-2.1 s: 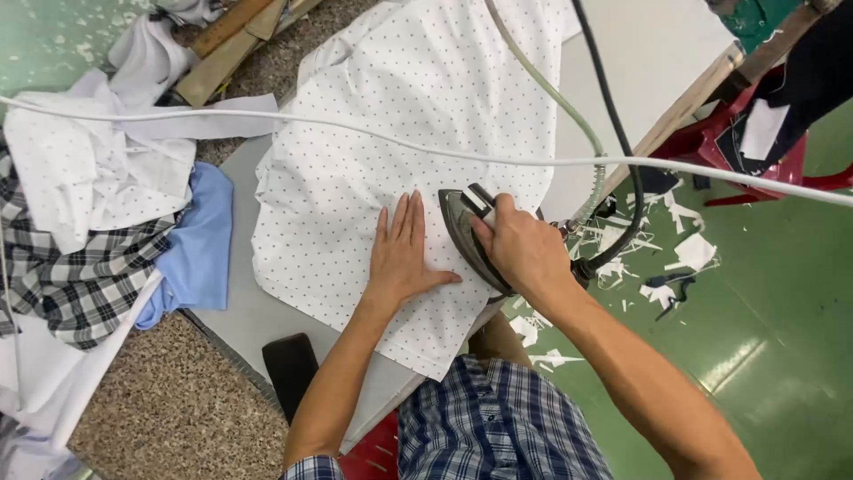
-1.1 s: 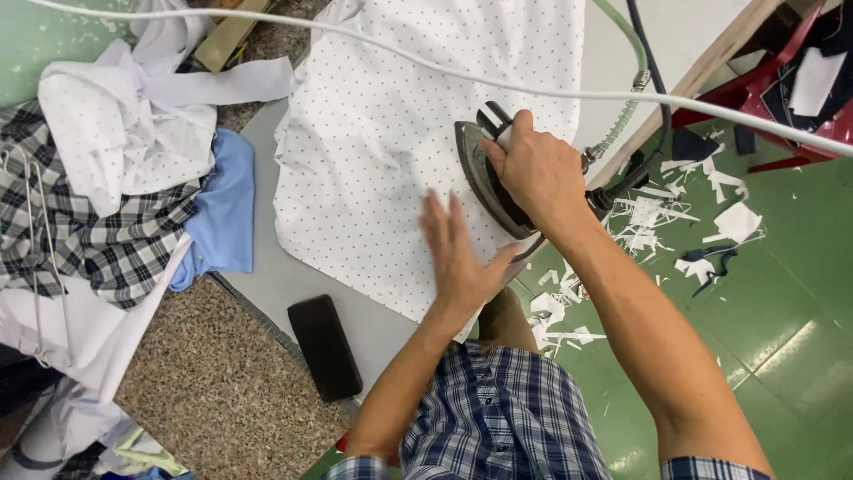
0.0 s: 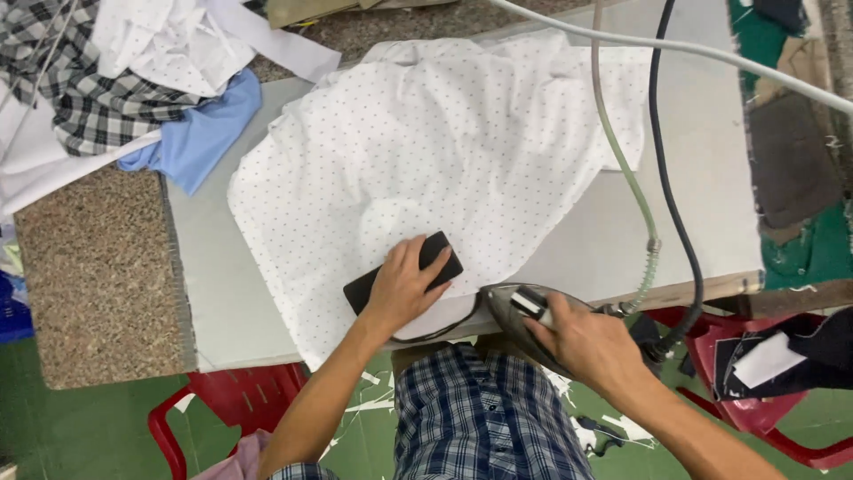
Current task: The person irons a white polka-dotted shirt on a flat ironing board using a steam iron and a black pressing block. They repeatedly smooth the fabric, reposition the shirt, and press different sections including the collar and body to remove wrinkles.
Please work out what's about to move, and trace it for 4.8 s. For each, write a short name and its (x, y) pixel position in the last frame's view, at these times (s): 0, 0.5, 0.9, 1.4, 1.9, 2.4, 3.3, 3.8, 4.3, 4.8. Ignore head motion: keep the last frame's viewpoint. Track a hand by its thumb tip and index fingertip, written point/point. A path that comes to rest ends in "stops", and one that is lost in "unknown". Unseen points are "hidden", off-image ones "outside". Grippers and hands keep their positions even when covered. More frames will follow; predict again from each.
white polka-dotted shirt: (420, 180) (420, 180) (420, 180) (420, 180) (420, 180) (444, 180) (329, 204) (80, 304) (221, 300) (200, 278)
steam iron: (546, 324) (749, 340) (731, 291) (703, 180) (689, 188) (699, 190) stops
black pressing block: (403, 275) (660, 203) (669, 150) (305, 182) (218, 110) stops
oval white pressing pad with dark rim: (437, 317) (437, 317) (437, 317) (437, 317) (437, 317) (437, 317) (437, 317) (397, 269) (593, 100) (675, 26)
left hand: (449, 281)/(451, 248) (703, 222)/(722, 182) (733, 166)/(738, 127) (345, 171)/(319, 130) (256, 99)/(254, 69) (277, 227)/(277, 225) outside outside (224, 335)/(226, 311) (310, 397)/(273, 409)
right hand: (530, 331)/(552, 312) (735, 330)/(771, 324) (722, 272)/(753, 274) (684, 231)/(753, 178) (605, 263)/(660, 245) (706, 239)/(757, 199) (610, 287)/(634, 272) (421, 272)/(440, 270) (641, 111)/(627, 120) (692, 39)/(690, 37)

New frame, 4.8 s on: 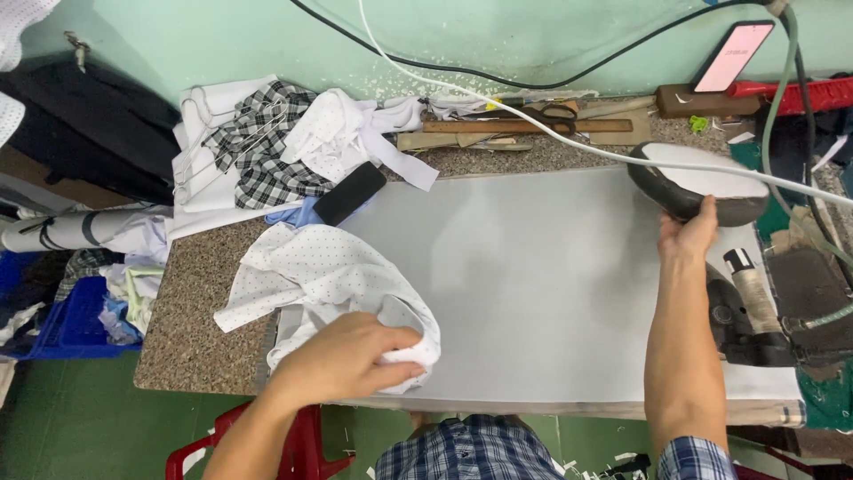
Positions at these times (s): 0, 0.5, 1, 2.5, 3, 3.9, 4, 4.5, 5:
white polka-dotted shirt: (333, 293) (327, 330) (335, 298) (364, 326) (271, 351) (472, 269) (465, 271) (452, 278) (463, 137)
oval white pressing pad with dark rim: (697, 183) (671, 197) (666, 192) (498, 346) (506, 400) stops
left hand: (424, 371)/(394, 376) (329, 425)/(316, 444) (419, 310)/(414, 301) (279, 257)/(323, 265) (109, 327)/(134, 290) (429, 337)/(426, 313) (444, 379)/(438, 351) (493, 385)/(509, 348) (257, 220)/(272, 190)
right hand: (711, 193)/(711, 192) (499, 254)/(511, 230) (652, 200)/(652, 220) (529, 334)/(550, 355) (369, 395)/(362, 374) (604, 344)/(653, 333) (598, 370)/(666, 358) (658, 351)/(653, 337) (681, 59)/(674, 33)

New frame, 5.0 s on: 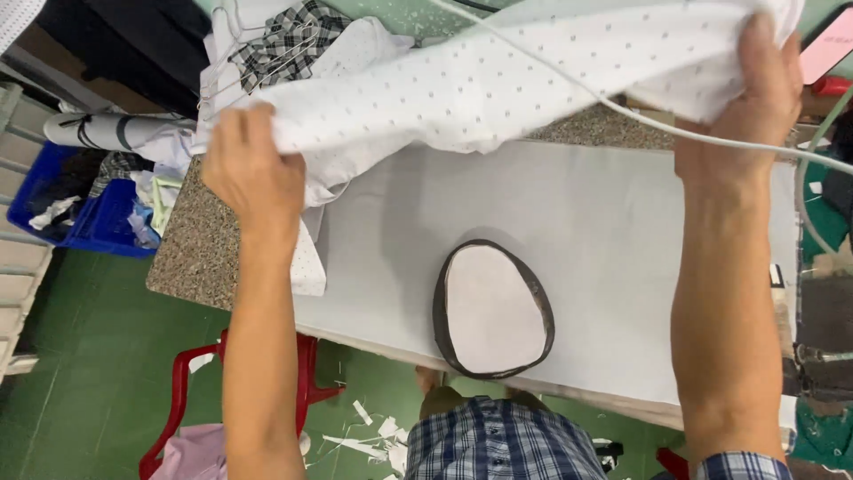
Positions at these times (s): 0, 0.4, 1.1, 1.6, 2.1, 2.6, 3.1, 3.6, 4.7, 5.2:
white polka-dotted shirt: (480, 87) (445, 193) (443, 226) (448, 227) (441, 228) (425, 227) (428, 221) (445, 232) stops
steam iron: (780, 287) (780, 287) (780, 287) (741, 325) (736, 330) (487, 289) (455, 296) (455, 297) (473, 303) (480, 319)
left hand: (251, 144)/(267, 114) (327, 276)/(335, 275) (335, 353)/(351, 343) (496, 317)/(476, 273) (530, 409)/(531, 367) (412, 335)/(405, 293) (399, 317)/(393, 274) (374, 150)/(363, 127) (363, 151)/(363, 125) (283, 117)/(288, 98)
right hand: (756, 27)/outside (601, 256)/(603, 262) (623, 333)/(637, 329) (716, 353)/(788, 333) (752, 302)/(757, 308) (493, 286)/(525, 275) (463, 283)/(484, 300) (465, 284)/(486, 301) (471, 300)/(491, 313) (471, 316)/(495, 326)

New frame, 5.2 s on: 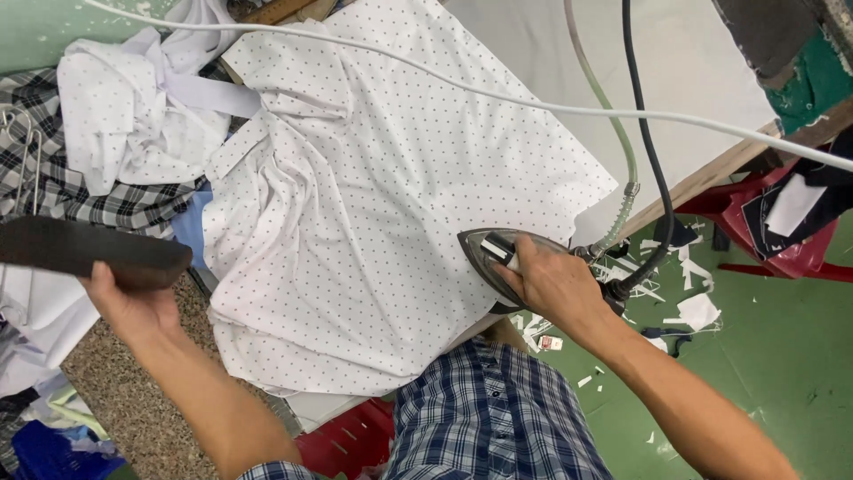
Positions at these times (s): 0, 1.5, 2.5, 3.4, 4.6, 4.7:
white polka-dotted shirt: (386, 200) (379, 199) (375, 205) (405, 213) (376, 204) (377, 207)
steam iron: (513, 267) (615, 71) (627, 72) (620, 78) (483, 235) (480, 230)
black pressing block: (93, 251) (597, 8) stops
left hand: (105, 266)/(84, 233) (476, 265)/(462, 241) (422, 364)/(425, 341) (597, 276)/(560, 236) (436, 219)/(427, 186) (435, 220)/(420, 185)
right hand: (496, 267)/(521, 254) (594, 46)/(624, 24) (599, 185)/(587, 186) (618, 55)/(616, 41) (468, 224)/(499, 212) (467, 214)/(495, 209)

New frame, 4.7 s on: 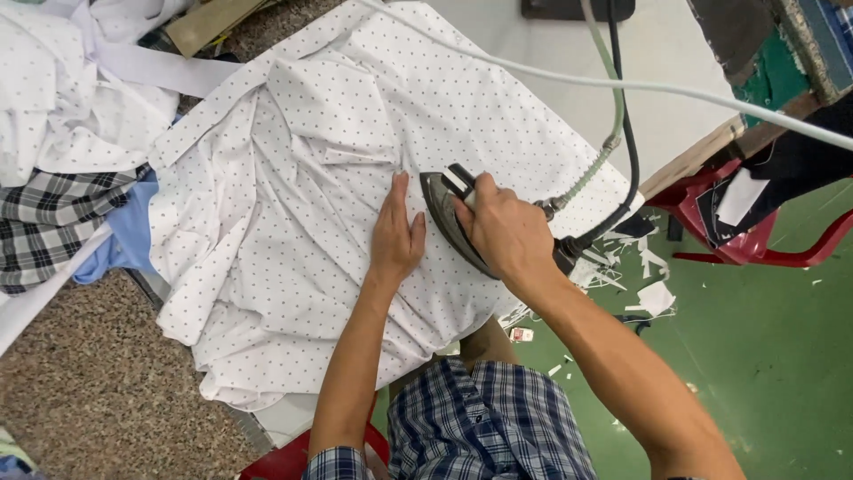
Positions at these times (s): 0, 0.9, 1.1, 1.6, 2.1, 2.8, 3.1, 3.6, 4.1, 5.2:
white polka-dotted shirt: (353, 200) (372, 203) (378, 207) (379, 211) (386, 202) (386, 202) (386, 202) (386, 202) (390, 209) (392, 222)
steam iron: (469, 223) (492, 246) (485, 238) (520, 275) (660, 219) (635, 60) (610, 38) (647, 98) (618, 55) (630, 50)
black pressing block: (577, 7) (577, 7) (577, 7) (577, 7) (577, 7) (486, 97) (487, 240) (563, 13) outside outside
left hand: (418, 213)/(402, 175) (417, 210)/(411, 178) (413, 209)/(412, 179) (432, 197)/(410, 179) (540, 61)/(516, 34) (523, 129)/(484, 93) (509, 231)/(482, 237) (574, 32)/(579, 2) (469, 299)/(456, 293) (490, 356)/(483, 361)
right hand: (457, 205)/(485, 199) (478, 231)/(504, 232) (475, 216)/(500, 221) (516, 270)/(538, 263) (674, 208)/(667, 180) (634, 34)/(651, 7) (602, 6)/outside (656, 78)/(674, 62) (619, 46)/outside (610, 248)/(616, 243)

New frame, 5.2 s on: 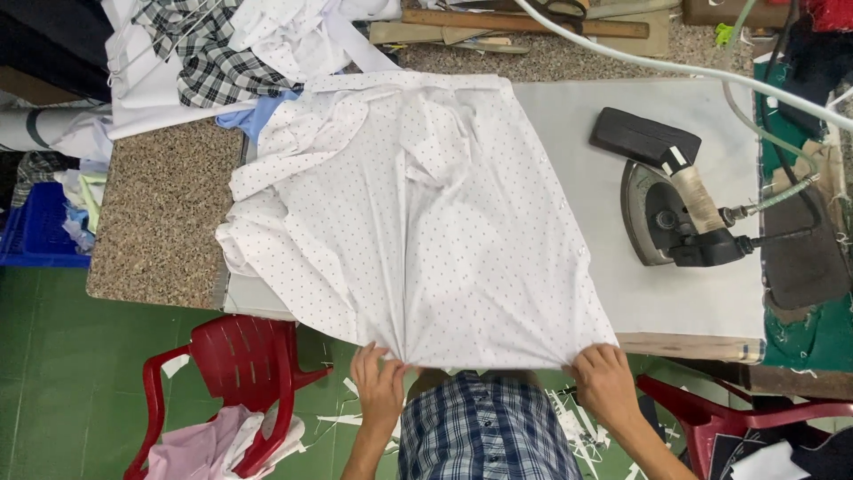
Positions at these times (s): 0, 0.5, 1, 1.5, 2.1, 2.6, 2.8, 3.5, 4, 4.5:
white polka-dotted shirt: (420, 227) (414, 220) (399, 213) (400, 214) (402, 213) (406, 218) (414, 219) (388, 217) stops
steam iron: (677, 216) (677, 216) (677, 216) (677, 216) (677, 216) (677, 216) (670, 212) (676, 268) (684, 257) (548, 260)
black pressing block: (645, 140) (645, 140) (645, 140) (645, 140) (645, 140) (645, 140) (645, 140) (624, 159) (453, 249) (438, 333)
left hand: (408, 366)/(401, 366) (452, 292)/(445, 264) (466, 257)/(452, 231) (478, 275)/(460, 247) (478, 267)/(461, 229) (457, 253)/(439, 217) (461, 221)/(444, 188) (630, 183)/(648, 153) (475, 263)/(459, 233) (464, 344)/(455, 316)
right hand: (569, 367)/(578, 368) (492, 289)/(487, 268) (468, 216)/(463, 206) (456, 207)/(458, 207) (486, 221)/(503, 199) (509, 251)/(520, 226) (665, 186)/(681, 168) (685, 239)/(717, 234) (702, 269)/(725, 231) (538, 246)/(551, 216)

